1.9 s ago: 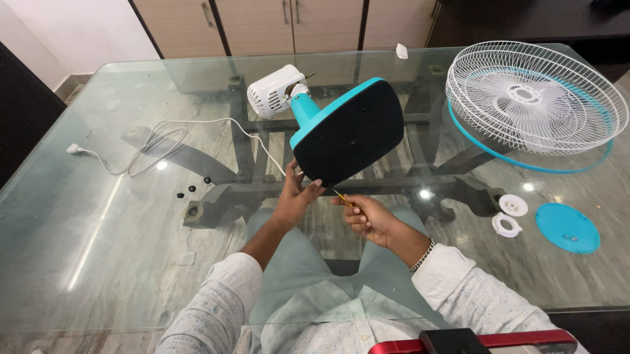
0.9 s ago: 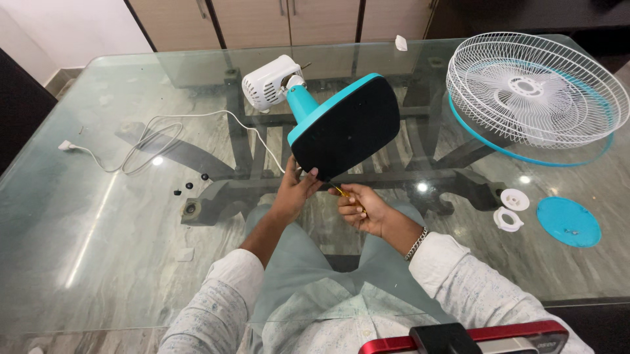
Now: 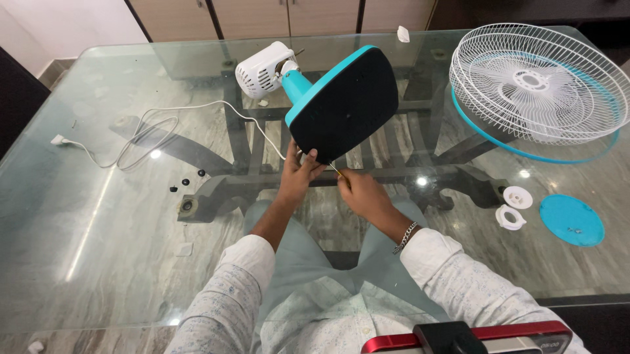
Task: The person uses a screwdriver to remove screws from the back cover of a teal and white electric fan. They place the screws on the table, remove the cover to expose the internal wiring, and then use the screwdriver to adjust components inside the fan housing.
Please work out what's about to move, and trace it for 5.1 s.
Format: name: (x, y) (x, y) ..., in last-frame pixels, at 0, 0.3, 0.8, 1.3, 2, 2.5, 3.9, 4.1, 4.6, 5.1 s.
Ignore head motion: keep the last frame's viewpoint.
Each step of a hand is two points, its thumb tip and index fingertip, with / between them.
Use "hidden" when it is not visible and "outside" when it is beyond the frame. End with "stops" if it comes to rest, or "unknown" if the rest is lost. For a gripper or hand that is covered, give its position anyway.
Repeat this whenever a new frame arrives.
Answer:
yellow screwdriver: (342, 176) (349, 183) (348, 180) (343, 178) (354, 181) (342, 176) (341, 172) (345, 177) (349, 181) (342, 170)

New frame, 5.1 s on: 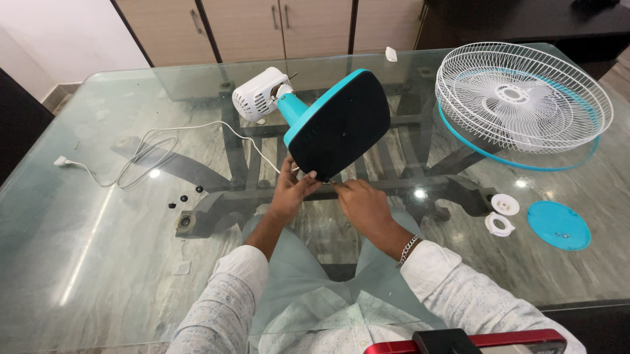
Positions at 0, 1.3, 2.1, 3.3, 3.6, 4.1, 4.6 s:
right hand: (341, 194)/(338, 186) (341, 192)/(340, 192) (341, 193)/(339, 188) (328, 192)/(340, 183) (332, 190)/(336, 181) (327, 190)/(340, 179) (335, 192)/(338, 182)

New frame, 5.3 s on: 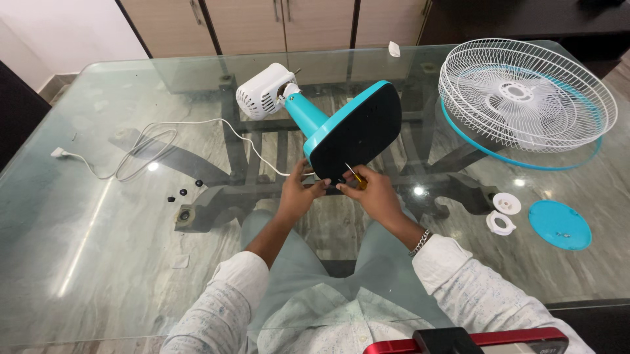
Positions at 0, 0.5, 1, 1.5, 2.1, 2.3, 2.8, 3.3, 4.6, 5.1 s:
teal and white fan body: (315, 124) (315, 126) (315, 126) (315, 126) (315, 126) (315, 126) (320, 125) (302, 125) (294, 130) (294, 130)
black vented base cover: (356, 132) (358, 134) (358, 134) (358, 134) (358, 134) (358, 134) (360, 135) (337, 145) (267, 237) (180, 274)
yellow screwdriver: (356, 177) (335, 189) (303, 200) (297, 209) (314, 189) (372, 138) (419, 125) (403, 144) (378, 184) (416, 178)
black rubber foot with screw: (335, 183) (312, 196) (269, 202) (185, 208) (180, 205) stops
left hand: (328, 181)/(310, 156) (312, 213)/(309, 187) (264, 207)/(267, 196) (180, 208)/(183, 199) (186, 198)/(176, 185) (226, 184)/(216, 172) (318, 176)/(301, 159) (297, 175)/(284, 165) (209, 238)/(220, 230) (114, 294)/(128, 280)
right hand: (338, 187)/(347, 178) (314, 198)/(320, 196) (287, 209)/(291, 210) (283, 219)/(294, 221) (310, 188)/(307, 196) (360, 142)/(356, 147) (404, 120)/(406, 113) (382, 144)/(390, 133) (373, 189)/(369, 174) (419, 176)/(408, 169)

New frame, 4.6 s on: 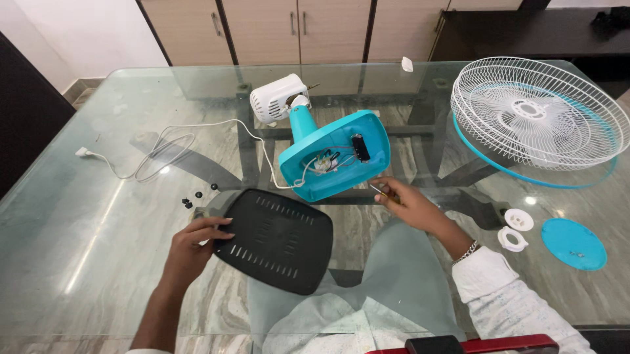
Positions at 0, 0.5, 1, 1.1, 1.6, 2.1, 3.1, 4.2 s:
black vented base cover: (274, 241) (187, 274) (176, 279) (178, 278) (177, 271) stops
yellow screwdriver: (385, 195) (423, 190) (434, 197) stops
black rubber foot with screw: (214, 186) (214, 186) (214, 186) (214, 186) (214, 186) (214, 186) (207, 197) hidden
left hand: (217, 240)/(229, 232) (122, 290)/(137, 277) (151, 281)/(151, 262) (174, 277)/(169, 253) (178, 242)/(167, 221) (194, 206)/(187, 184) (190, 206)/(186, 195) (159, 259)/(150, 239)
right hand: (380, 199)/(376, 184) (427, 188)/(415, 181) (343, 211)/(347, 204) (319, 224)/(322, 217) (234, 215)/(233, 198) (216, 204)/(209, 174) (202, 205)/(201, 198) (185, 252)/(172, 236)

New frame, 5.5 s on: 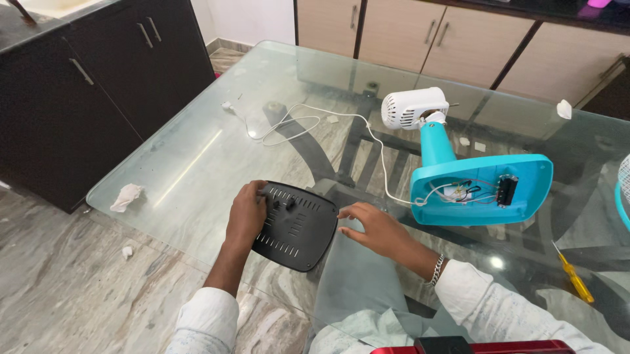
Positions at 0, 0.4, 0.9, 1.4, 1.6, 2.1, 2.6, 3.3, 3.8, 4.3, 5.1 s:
yellow screwdriver: (574, 275) (574, 275) (574, 275) (574, 275) (574, 275) (544, 269) (556, 253) (507, 217) (508, 215) (511, 209) (511, 207)
left hand: (266, 197)/(266, 183) (296, 207)/(293, 196) (281, 193)/(277, 188) (329, 181)/(325, 168) (380, 187)/(373, 163) (452, 185)/(444, 152) (498, 183)/(510, 165) (488, 184)/(495, 174) (491, 186)/(495, 175) stops
right hand: (341, 233)/(341, 218) (348, 241)/(348, 227) (346, 259)/(339, 240) (392, 238)/(392, 224) (451, 222)/(454, 216) (539, 268)/(562, 257) (554, 256)/(548, 248) (501, 216)/(492, 205) (506, 213)/(498, 201) stops

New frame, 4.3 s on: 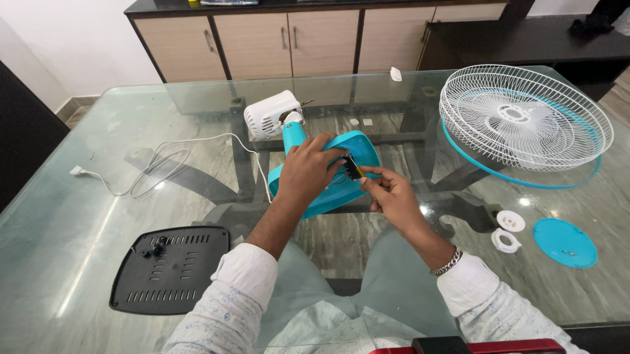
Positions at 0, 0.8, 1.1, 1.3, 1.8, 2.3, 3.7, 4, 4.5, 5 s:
right hand: (363, 181)/(359, 171) (362, 178)/(361, 172) (359, 171)/(363, 177) (377, 169)/(368, 175) (375, 179)/(359, 184) (370, 180)/(372, 169) (375, 169)/(354, 177) (363, 183)/(368, 181) (366, 169)/(351, 175) (366, 172)/(349, 176)

